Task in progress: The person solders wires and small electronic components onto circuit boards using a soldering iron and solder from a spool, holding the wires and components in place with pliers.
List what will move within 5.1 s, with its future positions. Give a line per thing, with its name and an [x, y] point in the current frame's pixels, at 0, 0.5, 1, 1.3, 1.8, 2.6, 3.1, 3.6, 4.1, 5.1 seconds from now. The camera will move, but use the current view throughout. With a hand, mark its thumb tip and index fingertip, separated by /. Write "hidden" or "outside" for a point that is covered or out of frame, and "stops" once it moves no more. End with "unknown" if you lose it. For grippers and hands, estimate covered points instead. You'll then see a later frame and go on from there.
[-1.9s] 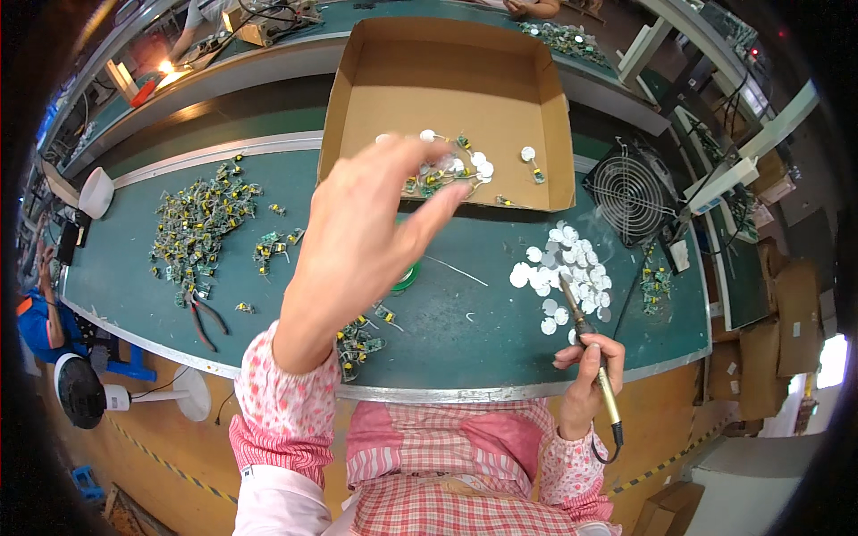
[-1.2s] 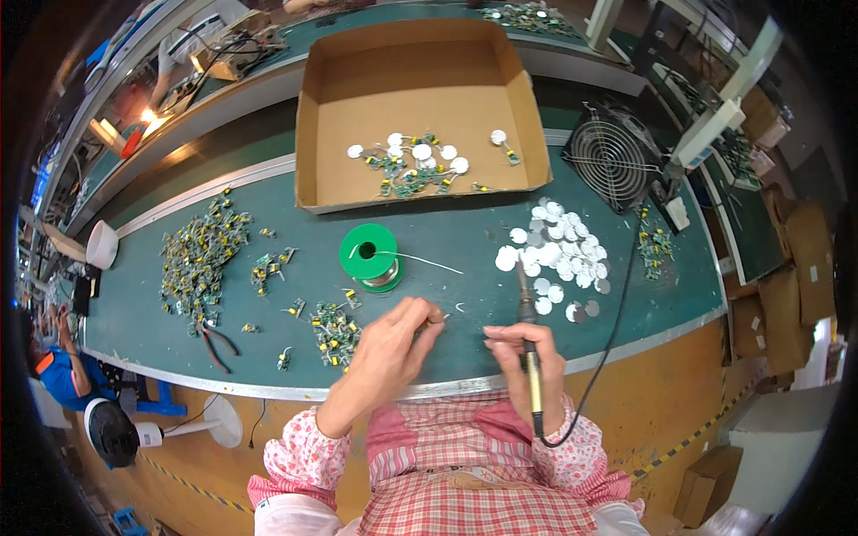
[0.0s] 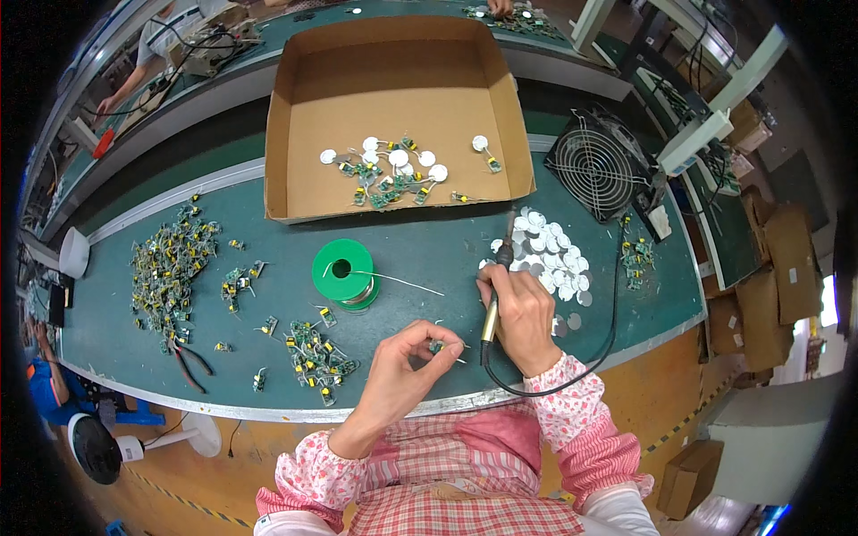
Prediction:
soldering iron: [499, 279] [556, 337] [554, 347] [548, 345] [527, 367] [545, 358] [531, 322] [530, 325] [531, 331] [524, 362]
small green circuit board with wires: [437, 347] [458, 352] [461, 363] [454, 360] [400, 326] [396, 332] [414, 343] [430, 353] [433, 357] [384, 313]
white round disc: hidden [500, 328] [499, 333] [498, 331] [467, 295] [481, 302] [496, 320] [499, 327] [498, 331] [467, 281]
left hand: [455, 350]/[456, 339] [481, 337]/[475, 333] [483, 342]/[479, 331] [480, 337]/[479, 326] [437, 300]/[442, 294] [450, 303]/[457, 298] [466, 326]/[471, 322] [478, 351]/[476, 348] [478, 350]/[474, 346] [442, 298]/[445, 296]
right hand: [492, 288]/[491, 278] [514, 334]/[534, 326] [513, 344]/[535, 339] [509, 341]/[527, 335] [522, 369]/[515, 351] [520, 355]/[516, 339] [496, 322]/[514, 287] [502, 326]/[510, 298] [501, 332]/[510, 303] [517, 359]/[514, 349]

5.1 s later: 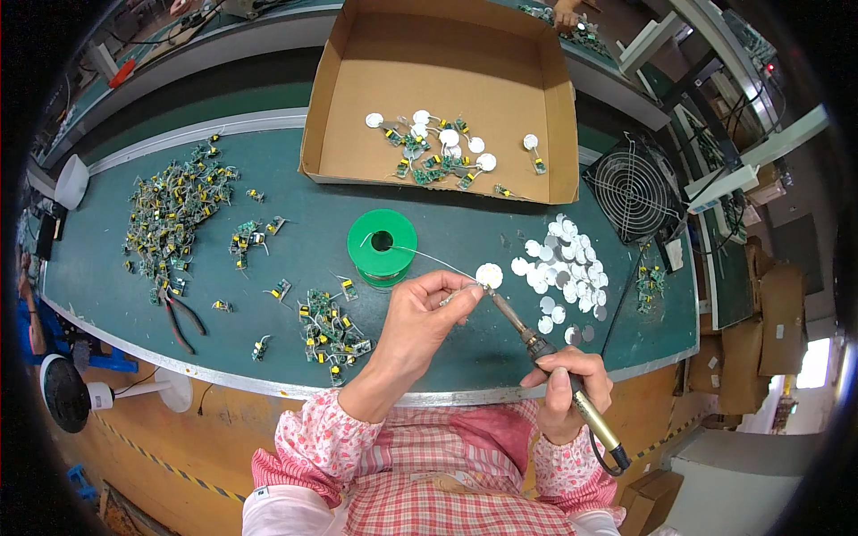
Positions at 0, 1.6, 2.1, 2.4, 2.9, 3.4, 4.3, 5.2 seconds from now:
soldering iron: [555, 367] [550, 364] [584, 368] [588, 325] [526, 283] [541, 360] [571, 362] [537, 312]
small green circuit board with wires: [446, 300] [444, 295] [457, 320] [467, 160] hidden hidden hidden hidden
white round disc: [489, 276] [495, 281] [503, 312] [503, 121] [400, 143] stops
small green circuit board with wires: hidden hidden hidden hidden hidden [495, 351] [490, 376] hidden
left hand: [479, 291]/[479, 288] [474, 288]/[476, 286] [488, 318]/[489, 312] [486, 168]/[461, 121] [362, 356]/[369, 341] [481, 353]/[486, 339] [486, 374]/[488, 362] [455, 341]/[455, 336]
right hand: [550, 364]/[547, 354] [549, 360]/[543, 352] [586, 365]/[580, 351] [570, 318]/[574, 302] [520, 297]/[517, 286] [495, 360]/[522, 348] [516, 371]/[543, 356] [509, 317]/[529, 306]

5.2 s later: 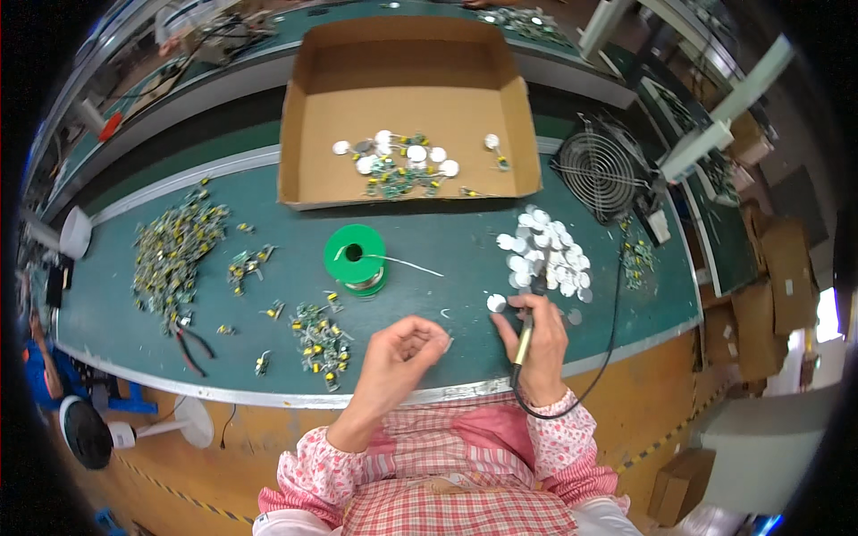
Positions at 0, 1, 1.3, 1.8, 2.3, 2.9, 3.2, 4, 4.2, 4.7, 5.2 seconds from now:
soldering iron: [528, 308] [548, 341] [552, 345] [552, 343] [545, 363] [527, 358] [561, 338] [553, 336] [551, 335] [544, 334] [538, 331]
white round disc: [496, 303] [506, 339] [509, 340] [499, 323] [469, 286] [463, 286] [465, 294] [510, 334] [510, 336] [504, 338] [498, 337]
left hand: [448, 343]/[448, 338] [489, 344]/[484, 340] [490, 344]/[488, 339] [486, 325]/[488, 321] [459, 293]/[463, 290] [454, 293]/[458, 289] [457, 299]/[460, 295] [490, 344]/[486, 338] [489, 348]/[483, 339] [486, 348]/[479, 342] [480, 347]/[480, 339]
right hand: [502, 316]/[519, 303] [509, 344]/[525, 330] [510, 347]/[527, 336] [525, 339]/[539, 320] [535, 355]/[545, 342] [516, 352]/[523, 338] [541, 333]/[545, 315] [517, 334]/[533, 318] [517, 336]/[532, 319] [512, 338]/[527, 322] [507, 338]/[518, 318]

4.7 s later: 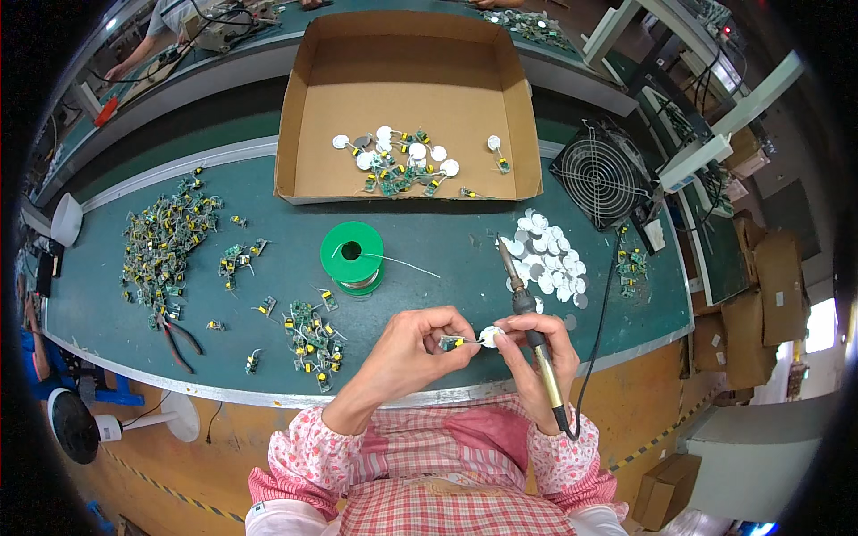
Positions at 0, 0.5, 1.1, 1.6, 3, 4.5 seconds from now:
soldering iron: [532, 332] [526, 330] [534, 359] [517, 352] [546, 358] [550, 316]
small green circuit board with wires: [450, 343] [447, 340] [416, 295] [415, 296] hidden hidden
white round disc: [492, 336] [486, 335] [455, 273] [453, 272] hidden hidden
left hand: [473, 347]/[466, 340] [466, 345]/[466, 337] [443, 291]/[448, 287] [442, 289]/[446, 286] [344, 379]/[341, 344] [469, 359]/[464, 351]
right hand: [499, 337]/[515, 320] [494, 336]/[505, 316] [534, 357]/[530, 345] [509, 351]/[509, 339] [533, 351]/[532, 338] [536, 314]/[541, 305]

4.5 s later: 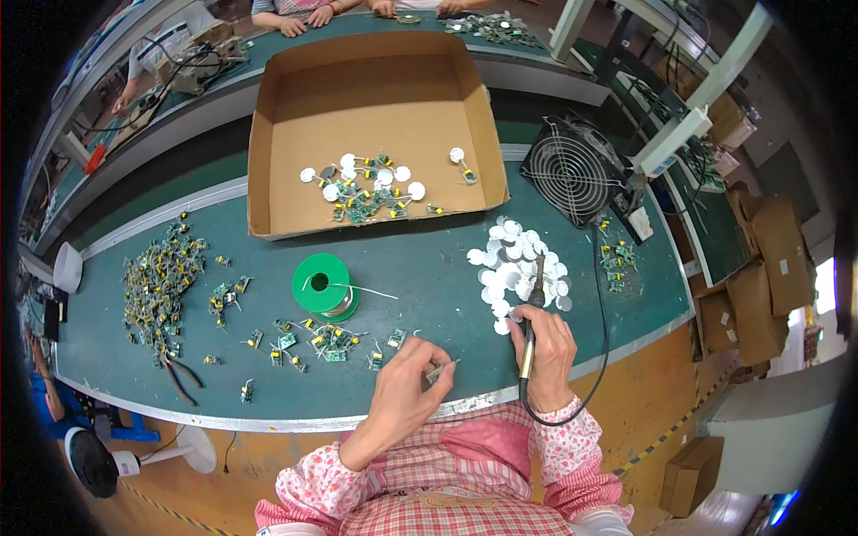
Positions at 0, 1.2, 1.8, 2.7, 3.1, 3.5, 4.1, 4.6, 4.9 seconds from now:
soldering iron: [532, 322] [518, 359] [512, 357] [490, 364] [489, 367] [494, 330] [507, 341] [501, 342] [520, 360]
small green circuit board with wires: [433, 374] [440, 379] hidden hidden hidden [416, 346] [429, 363] [426, 364] [399, 330]
white round disc: [503, 326] [481, 370] [480, 361] [446, 300] [442, 304] [463, 331] [474, 347] [471, 348] [446, 308]
left hand: [451, 373]/[446, 365] [463, 372]/[461, 365] [457, 364]/[460, 357] [408, 305]/[413, 302] [405, 307]/[409, 305] [437, 341]/[441, 338] [453, 362]/[451, 361] [448, 358]/[447, 356] [426, 326]/[427, 323]
right hand: [519, 321]/[521, 312] [483, 365]/[492, 356] [481, 356]/[483, 340] [474, 359]/[472, 339] [467, 365]/[467, 345] [460, 335]/[476, 313] [475, 348]/[486, 328] [470, 350]/[477, 329] [501, 358]/[504, 342]

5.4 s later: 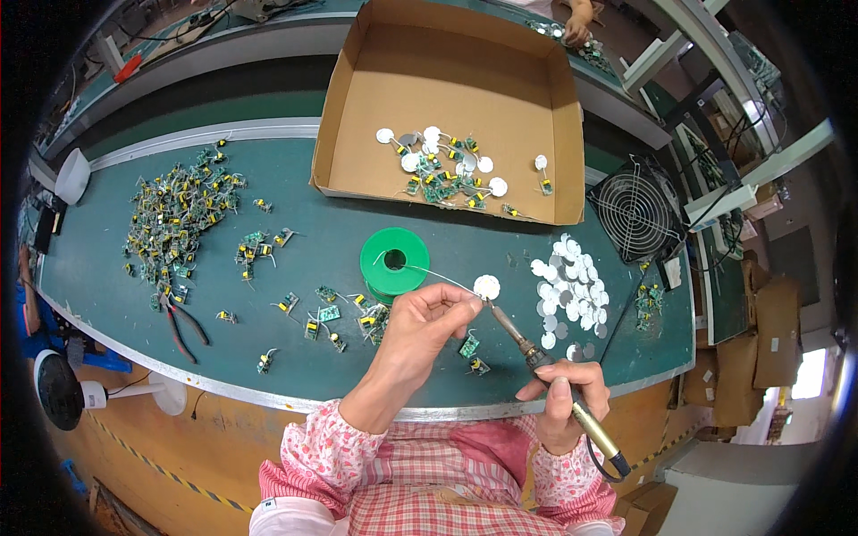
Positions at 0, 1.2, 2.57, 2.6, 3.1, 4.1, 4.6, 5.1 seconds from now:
soldering iron: [558, 379] [594, 380] [559, 376] [559, 377] [558, 384] [564, 363] [566, 315] [572, 315]
white round disc: [487, 287] [453, 166] [411, 191] stops
small green circuit board with wires: hidden hidden [506, 372] [507, 372] [505, 382] [441, 317] [446, 349] [455, 342]
left hand: [477, 304]/[477, 302] [521, 233]/[507, 181] [504, 394]/[508, 360] [505, 394]/[508, 356] [504, 389]/[503, 365] [469, 307]/[466, 310] [477, 339]/[470, 336] [486, 337]/[480, 333]
right hand: [553, 375]/[549, 365] [602, 369]/[591, 363] [519, 371]/[536, 357] [519, 372]/[538, 359] [519, 378]/[539, 367] [539, 358]/[552, 346] [551, 310]/[563, 295] [546, 315]/[561, 305]

